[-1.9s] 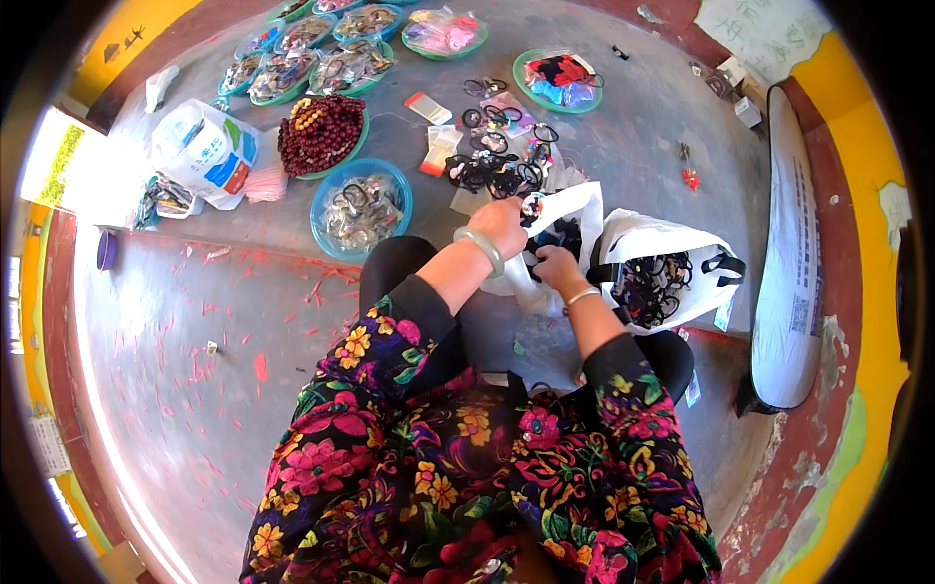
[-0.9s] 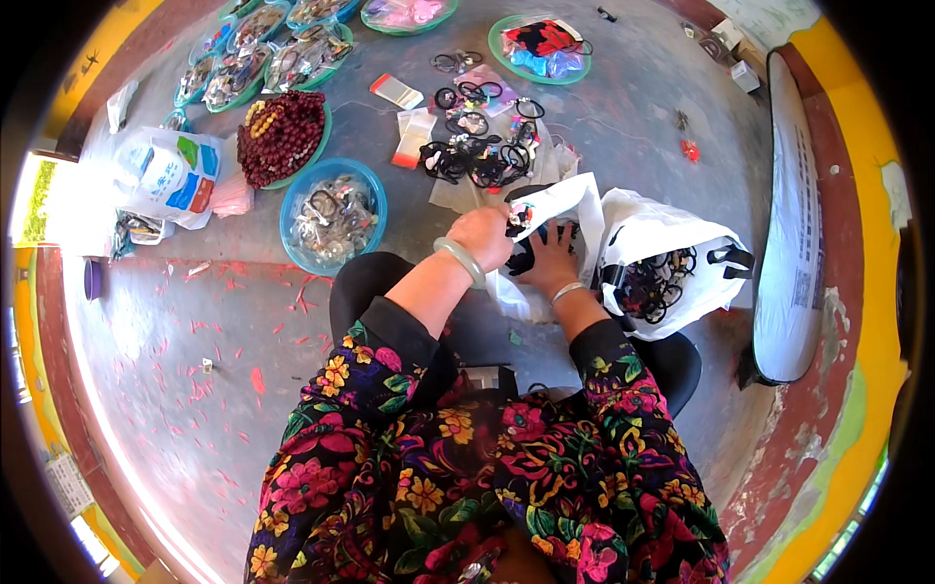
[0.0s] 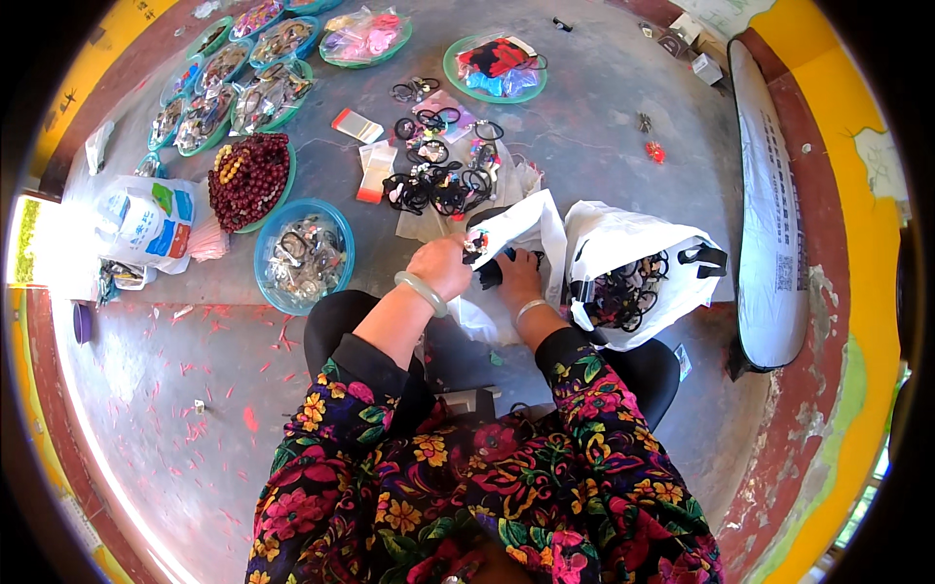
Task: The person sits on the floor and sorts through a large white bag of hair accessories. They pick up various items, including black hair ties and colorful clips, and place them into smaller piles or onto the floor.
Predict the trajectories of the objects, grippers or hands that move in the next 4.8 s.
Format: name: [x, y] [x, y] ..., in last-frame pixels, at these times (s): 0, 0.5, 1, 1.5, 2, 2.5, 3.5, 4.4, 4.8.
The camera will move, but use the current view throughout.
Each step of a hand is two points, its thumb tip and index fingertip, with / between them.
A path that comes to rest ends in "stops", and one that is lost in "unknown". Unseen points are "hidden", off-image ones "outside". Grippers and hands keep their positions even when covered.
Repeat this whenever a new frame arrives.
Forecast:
white plastic bag: [508, 269] [502, 275] [505, 266] [507, 268] [489, 266] [485, 265] [488, 269] [510, 262] [502, 264]
bunch of black and blue hair clips: [500, 263] [568, 232] [599, 159] stops
black hair ties with pink and white charms: [476, 245] [472, 244] [487, 275] [471, 253] [438, 233] [435, 233] [493, 280] stops
left hand: [462, 263]/[462, 246] [454, 266]/[456, 250] [470, 278]/[468, 268] [456, 265]/[456, 254] [429, 260]/[428, 246] [432, 261]/[429, 243] [510, 257]/[489, 235] [477, 162]/[482, 144] [474, 123]/[473, 119]
right hand: [503, 280]/[500, 262] [571, 262]/[553, 220] [591, 163]/[599, 157] [551, 276]/[547, 263] [548, 292]/[554, 277] [529, 270]/[538, 271] [552, 286]/[548, 303] [527, 326]/[538, 329] [526, 332]/[538, 329]

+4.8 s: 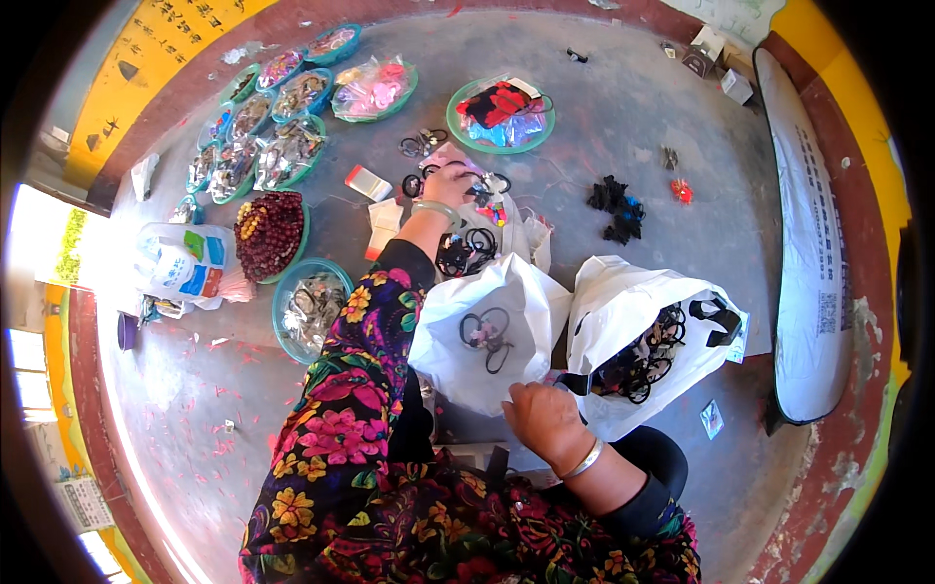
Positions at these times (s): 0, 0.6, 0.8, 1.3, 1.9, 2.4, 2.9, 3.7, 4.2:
white plastic bag: [489, 333] [486, 350] [486, 350] [481, 350] [493, 339] [497, 326] [483, 338] stops
black hair tie with small ornament: [470, 178] [505, 334] [505, 319] [508, 344] [497, 354] stops
small bunch of dark hair ties: hidden hidden hidden hidden hidden [398, 252] [398, 252] [400, 236] [394, 208]
left hand: [473, 179]/[474, 174] [492, 305]/[496, 307] [489, 310]/[494, 313] [506, 341]/[502, 340] [500, 323]/[497, 322] [453, 270]/[457, 272] [392, 235]/[394, 235] [399, 229]/[405, 220] [388, 205]/[401, 199]
right hand: [507, 405]/[522, 402] [509, 359]/[516, 361] [513, 360]/[522, 369] [550, 310]/[543, 314] [538, 370]/[542, 359] [560, 328]/[565, 334] [550, 346]/[559, 346] [536, 356]/[549, 349] [537, 352]/[552, 348]

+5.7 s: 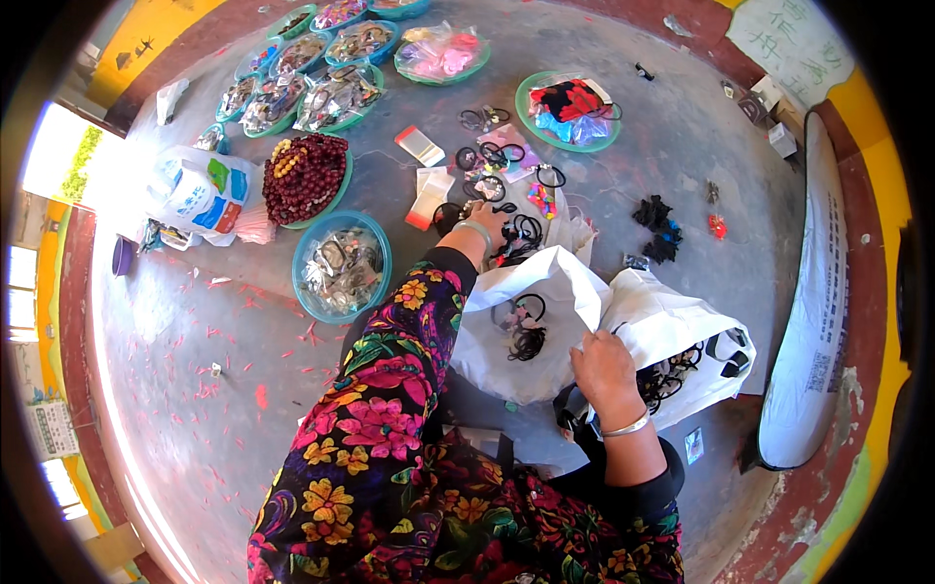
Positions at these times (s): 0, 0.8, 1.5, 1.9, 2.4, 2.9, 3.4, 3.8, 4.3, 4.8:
large bunch of black beaded hair ties: [497, 228] [530, 241] [533, 322] stops
handful of black elastic hair ties: hidden [505, 238] [505, 238] [505, 238] [503, 234] [520, 241] [530, 239] [515, 228] [547, 266] [533, 320]
left hand: [499, 240]/[503, 219] [519, 230]/[533, 215] [501, 207]/[501, 202] [462, 218]/[461, 199] [473, 218]/[479, 206] [505, 261]/[510, 247] [520, 253]/[534, 230] [517, 228]/[520, 212] [540, 284]/[553, 263] [490, 233]/[489, 225]

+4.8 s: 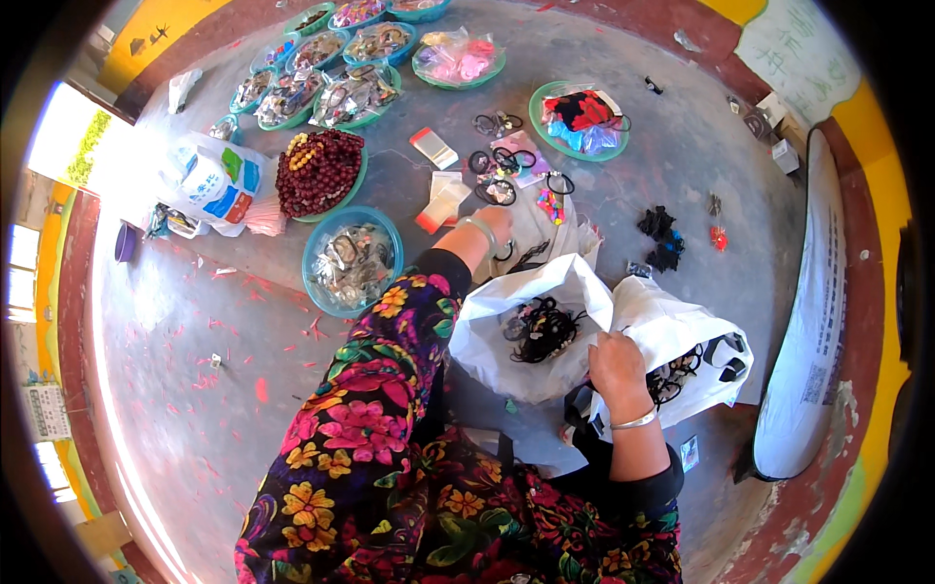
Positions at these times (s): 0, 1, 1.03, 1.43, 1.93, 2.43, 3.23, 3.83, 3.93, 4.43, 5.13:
white plastic bag: [530, 330] [538, 326] [538, 325] [535, 323] [536, 323] [535, 325] [539, 320] [546, 289] stops
handful of black hair ties with beads: [494, 159] [494, 159] [494, 159] [503, 159] [498, 168] [562, 209] [546, 310] hidden hidden hidden hidden
left hand: [505, 236]/[505, 227] [532, 223]/[530, 216] [528, 214]/[527, 207] [504, 194]/[516, 164] [505, 178]/[502, 164] [564, 235]/[577, 216] [524, 298]/[536, 285] [504, 228]/[502, 221] [518, 223]/[512, 217] [487, 149]/[498, 131] [505, 139]/[499, 130]
right hand: [592, 350]/[601, 347] [589, 355]/[600, 351] [589, 356]/[600, 352] [583, 363]/[594, 354] [579, 368]/[591, 359] [594, 345]/[596, 349] [578, 349]/[588, 353] [610, 317]/[612, 326] [606, 327]/[610, 334] [588, 371]/[598, 378] [582, 389]/[585, 381]

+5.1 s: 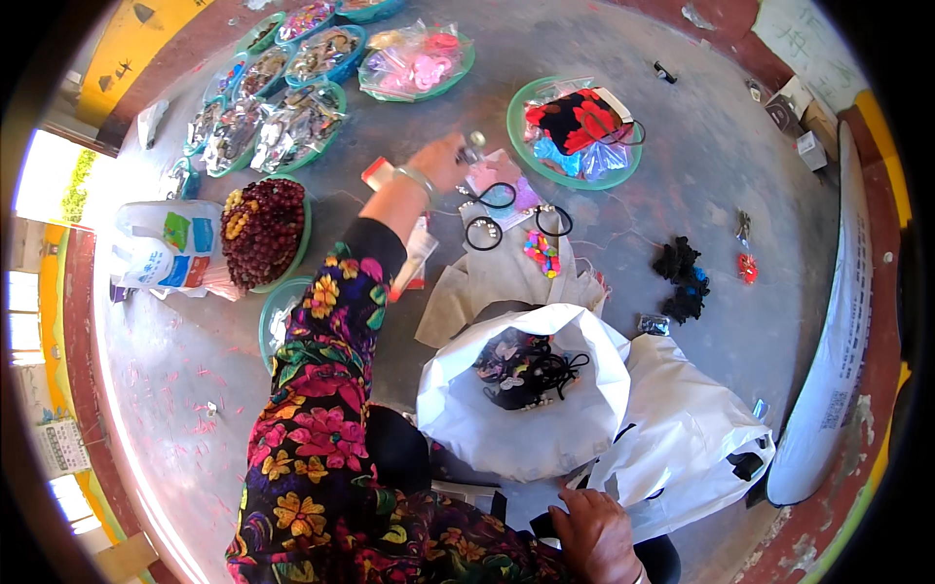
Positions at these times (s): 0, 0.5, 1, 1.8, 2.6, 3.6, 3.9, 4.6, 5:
white tote bag with black handles: [681, 435] [681, 435] [681, 435] [681, 435] [681, 435] [666, 441] [668, 468] stops
bunch of thin hair ties with pearl ornaments: [470, 147] [486, 200] [471, 167] [542, 185] [528, 365] hidden hidden hidden hidden
left hand: [469, 167]/[460, 153] [477, 219]/[468, 194] [481, 171]/[470, 162] [526, 190]/[526, 160] [517, 381]/[522, 334] [640, 403]/[620, 392] [642, 448]/[617, 437] [653, 454]/[643, 426] [660, 447]/[644, 435]
right hand: [561, 515]/[566, 505] [547, 524]/[556, 510] [547, 529]/[558, 515] [547, 535]/[557, 525] [542, 521]/[549, 518] [666, 515]/[665, 508] [677, 477]/[681, 470] [693, 471]/[692, 472] [655, 428]/[669, 418]

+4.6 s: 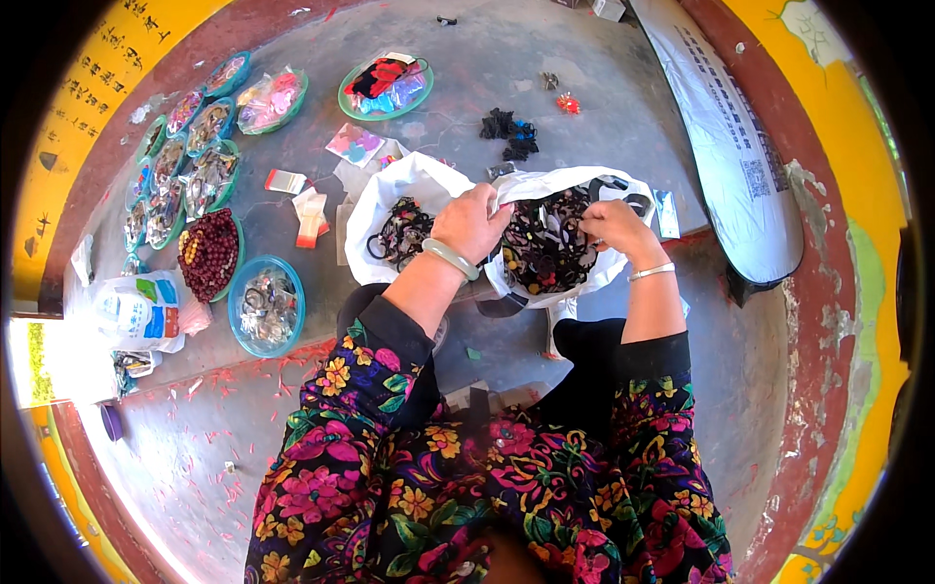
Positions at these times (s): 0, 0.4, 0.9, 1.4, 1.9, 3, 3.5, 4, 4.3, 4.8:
hair tie with pale square charms: hidden hidden [560, 213] [579, 200] [551, 217] hidden hidden hidden hidden hidden
hair ties on a white card: hidden hidden hidden hidden hidden [585, 187] [570, 187] [562, 190] [559, 188] [434, 171]
left hand: [511, 208]/[492, 197] [513, 201]/[500, 206] [509, 196]/[496, 205] [511, 193]/[505, 194] [508, 195]/[503, 194] [539, 195]/[535, 179] [545, 211]/[546, 195] [540, 212]/[538, 189] [538, 206]/[543, 189] [435, 190]/[439, 172]
right hand: [584, 227]/[589, 233] [539, 225]/[549, 216] [574, 211]/[579, 218] [597, 198]/[591, 199] [555, 221]/[565, 214] [599, 182]/[578, 173] [590, 183]/[581, 178] [585, 188]/[581, 182] [584, 185]/[581, 184] [586, 179]/[577, 184]

